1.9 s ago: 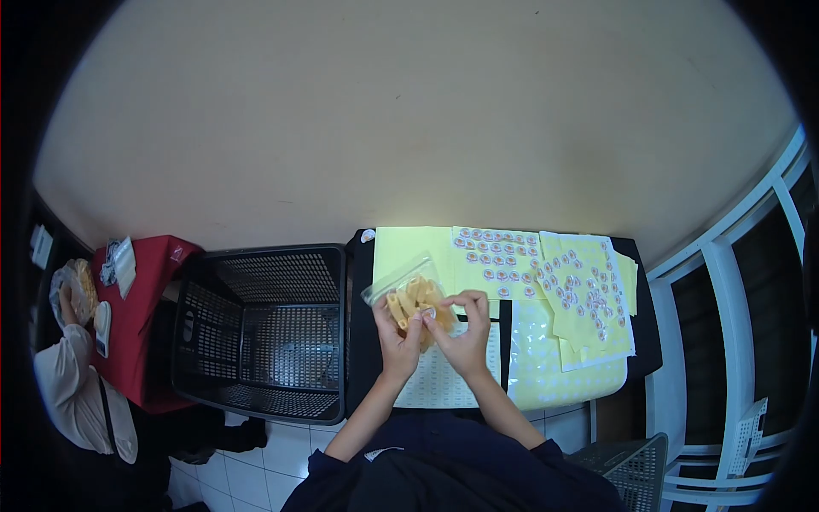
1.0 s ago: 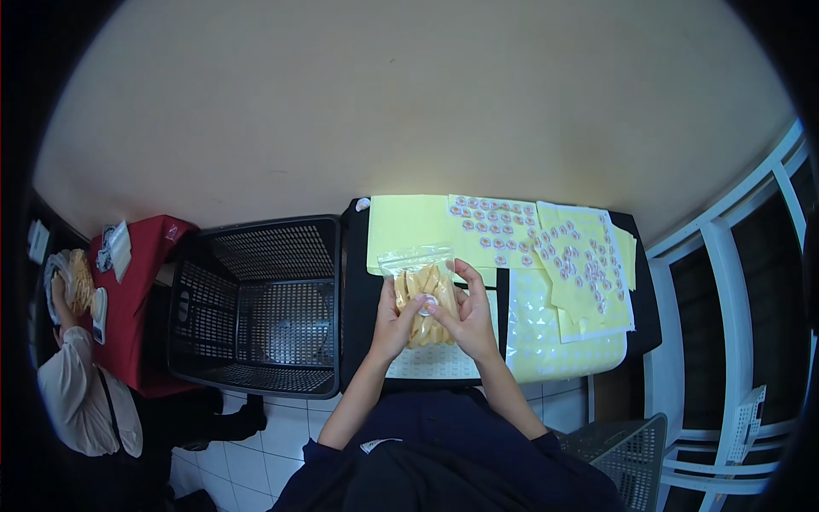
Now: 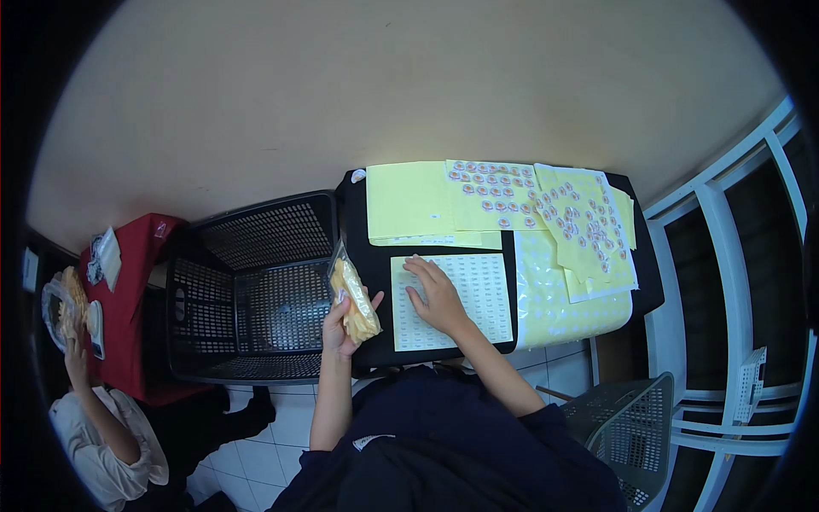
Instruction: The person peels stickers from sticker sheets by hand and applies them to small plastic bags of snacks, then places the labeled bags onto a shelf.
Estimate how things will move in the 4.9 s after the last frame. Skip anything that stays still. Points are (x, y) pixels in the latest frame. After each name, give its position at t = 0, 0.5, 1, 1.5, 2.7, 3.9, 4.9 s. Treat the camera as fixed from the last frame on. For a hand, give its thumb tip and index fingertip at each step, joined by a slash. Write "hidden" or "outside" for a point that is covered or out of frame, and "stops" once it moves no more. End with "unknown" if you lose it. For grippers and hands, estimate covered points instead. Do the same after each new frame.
clear zip bag of yellow snack sticks: (353, 297) (362, 279) (368, 274) (371, 277) (373, 267) (410, 280) (423, 281)
round pink logo sticker: (376, 272) (353, 277) (358, 272) (363, 276) (376, 271) hidden hidden
small white printed label: hidden hidden hidden (392, 273) (426, 242) (403, 263) (412, 264)
left hand: (347, 297)/(354, 279) (355, 280)/(366, 265) (362, 276)/(372, 258) (367, 281)/(374, 261) (383, 274)/(357, 252) (431, 285)/(409, 251) (444, 291)/(420, 258)
right hand: (412, 289)/(410, 266) (414, 284)/(406, 263) (407, 288)/(402, 274) (404, 284)/(399, 274) (430, 238)/(427, 234) (410, 263)/(417, 218) (417, 265)/(431, 223)

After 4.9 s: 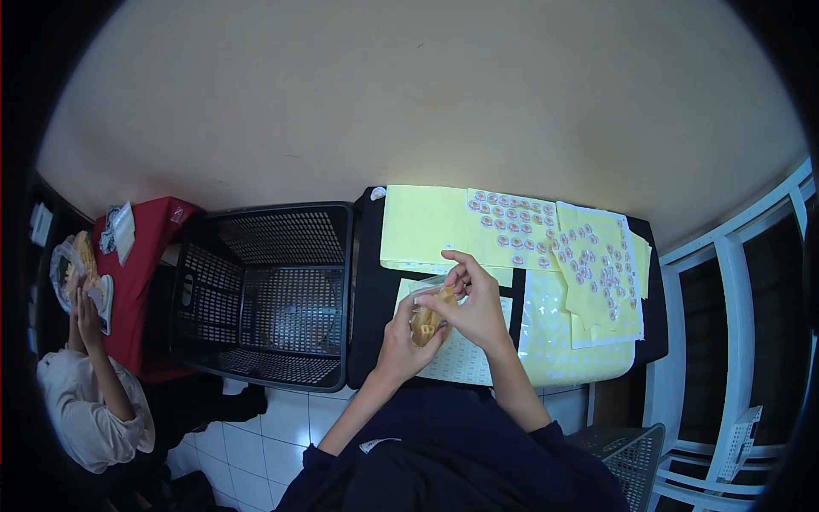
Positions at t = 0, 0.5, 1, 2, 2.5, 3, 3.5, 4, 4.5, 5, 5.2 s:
clear zip bag of yellow snack sticks: (426, 316) (432, 318) (422, 346) outside outside outside outside (715, 505) (718, 495) (718, 493) (716, 507)
round pink logo sticker: hidden (441, 325) (423, 358) outside outside outside outside hidden hidden hidden hidden
small white printed label: (417, 298) (411, 292) (401, 313) outside outside outside hidden hidden hidden hidden hidden
left hand: (445, 327)/(427, 292) (442, 326)/(423, 292) (423, 354)/(414, 313) outside outside outside outside outside outside outside outside
right hand: (422, 300)/(442, 259) (449, 291)/(471, 258) (427, 366)/(464, 343) outside outside outside outside (712, 510)/(717, 507) (714, 502)/(718, 499) (714, 501)/(718, 498) unknown

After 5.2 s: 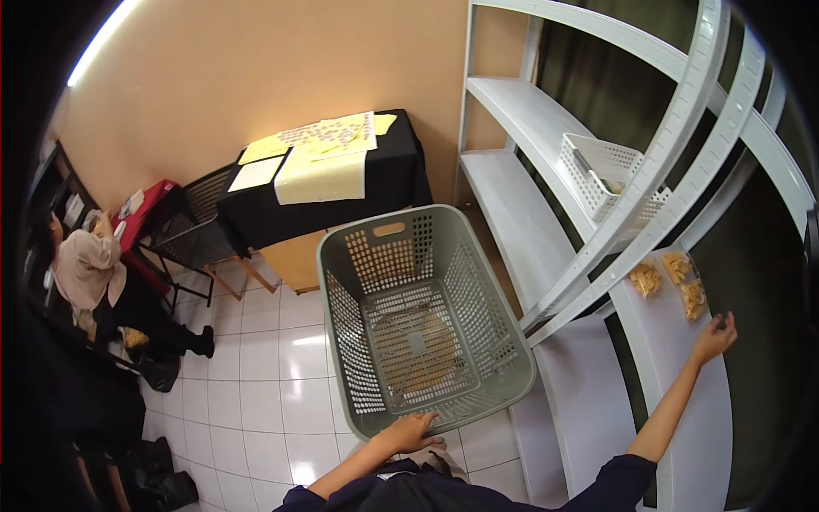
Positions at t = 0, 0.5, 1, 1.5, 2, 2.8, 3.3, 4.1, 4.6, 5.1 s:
clear zip bag of yellow snack sticks: hidden hidden hidden hidden hidden hidden hidden (144, 210) (174, 190) (203, 148)
left hand: (434, 442)/(434, 415) (386, 432)/(385, 408) (280, 412)/(277, 393) (235, 382)/(231, 369) (230, 323)/(228, 315) (206, 265)/(206, 261) (179, 206)/(182, 207) (141, 210)/(140, 214) (178, 190)/(177, 187) (202, 149)/(205, 146)
right hand: (716, 314)/(726, 312) (484, 344)/(488, 339) (327, 354)/(326, 350) (279, 308)/(277, 302) (251, 247)/(249, 242) (220, 218)/(218, 215) (223, 180)/(222, 178) (202, 186)/(203, 181) (192, 172)/(193, 168) (206, 139)/(207, 140)

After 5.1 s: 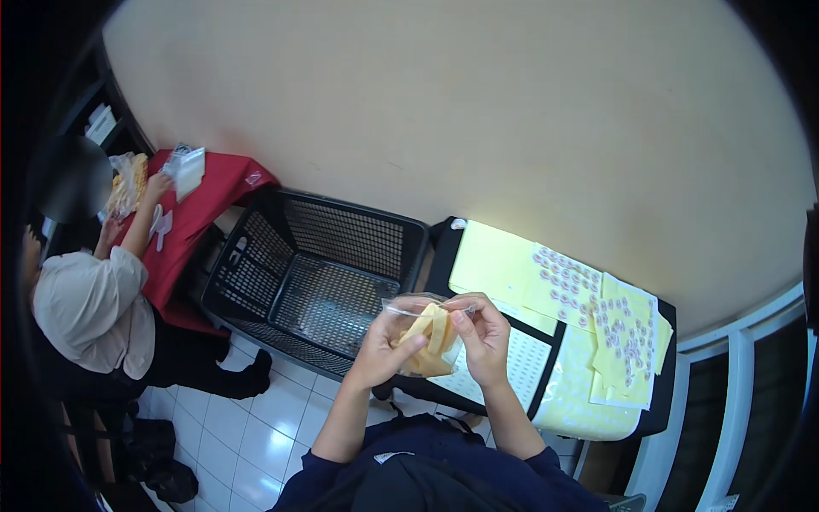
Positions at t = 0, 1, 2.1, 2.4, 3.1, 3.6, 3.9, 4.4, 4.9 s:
clear zip bag of yellow snack sticks: (427, 335) (552, 368) (514, 332) (513, 340) (519, 348) (510, 349) (514, 350) (515, 358) (514, 350)
left hand: (428, 347)/(424, 300) (553, 348)/(552, 340) (501, 323)/(502, 314) (526, 345)/(495, 290) (530, 364)/(513, 300) (519, 363)/(511, 308) (520, 366)/(514, 308) (519, 376)/(517, 316) (518, 370)/(511, 311)
right hand: (451, 316)/(447, 307) (562, 347)/(561, 338) (552, 316)/(556, 294) (551, 320)/(550, 313) (547, 357)/(550, 347) (539, 366)/(537, 356) (540, 368)/(532, 356) (525, 394)/(511, 371) (522, 380)/(518, 345)

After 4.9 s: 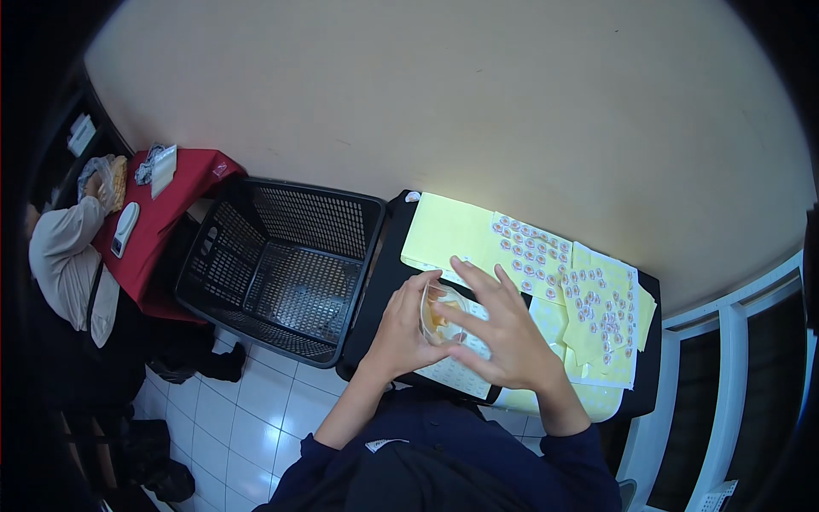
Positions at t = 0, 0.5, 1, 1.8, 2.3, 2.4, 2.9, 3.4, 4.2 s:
clear zip bag of yellow snack sticks: (443, 316) (434, 312) (437, 310) (437, 320) (441, 323) (441, 325) (449, 328) (458, 332) (460, 329)
left hand: (456, 340)/(439, 273) (454, 332)/(425, 268) (461, 334)/(424, 263) (436, 305)/(434, 301) (437, 299)/(435, 293) (437, 301)/(437, 294) (455, 312)/(441, 281) (466, 315)/(450, 282) (463, 307)/(438, 274)
right hand: (448, 349)/(443, 309) (453, 337)/(452, 320) (455, 318)/(460, 305) (456, 311)/(469, 277) (453, 303)/(478, 267) (455, 303)/(480, 266) (467, 309)/(495, 273) (474, 315)/(501, 285) (481, 308)/(508, 280)

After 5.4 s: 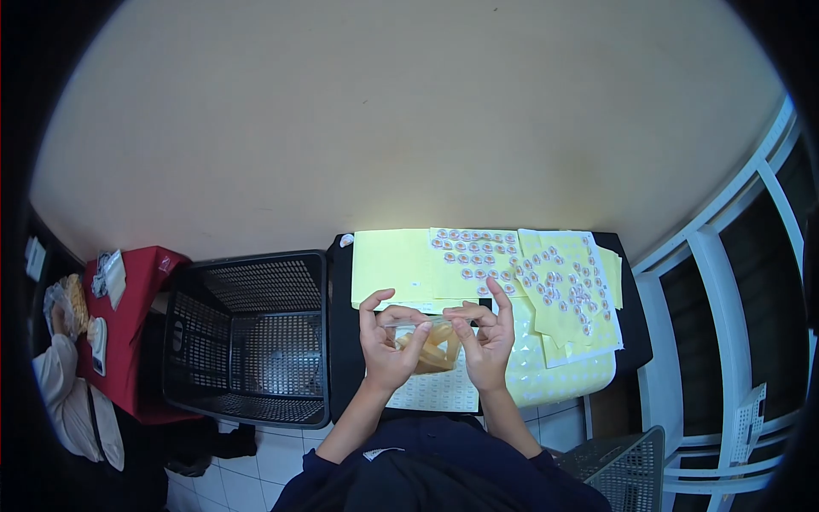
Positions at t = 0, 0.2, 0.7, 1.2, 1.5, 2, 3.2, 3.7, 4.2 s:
clear zip bag of yellow snack sticks: (433, 343) (443, 334) (428, 332) (424, 329) (425, 329) (423, 325) (401, 345) (440, 356) (481, 339)
left hand: (427, 326)/(394, 292) (423, 318)/(413, 302) (426, 320)/(425, 318) (425, 319)/(424, 314) (426, 321)/(422, 318) (412, 319)/(410, 319) (388, 347)/(389, 328) (435, 361)/(431, 341) (468, 333)/(491, 322)
right hand: (455, 319)/(489, 280) (470, 317)/(504, 281) (443, 324)/(447, 318) (440, 322)/(442, 319) unknown

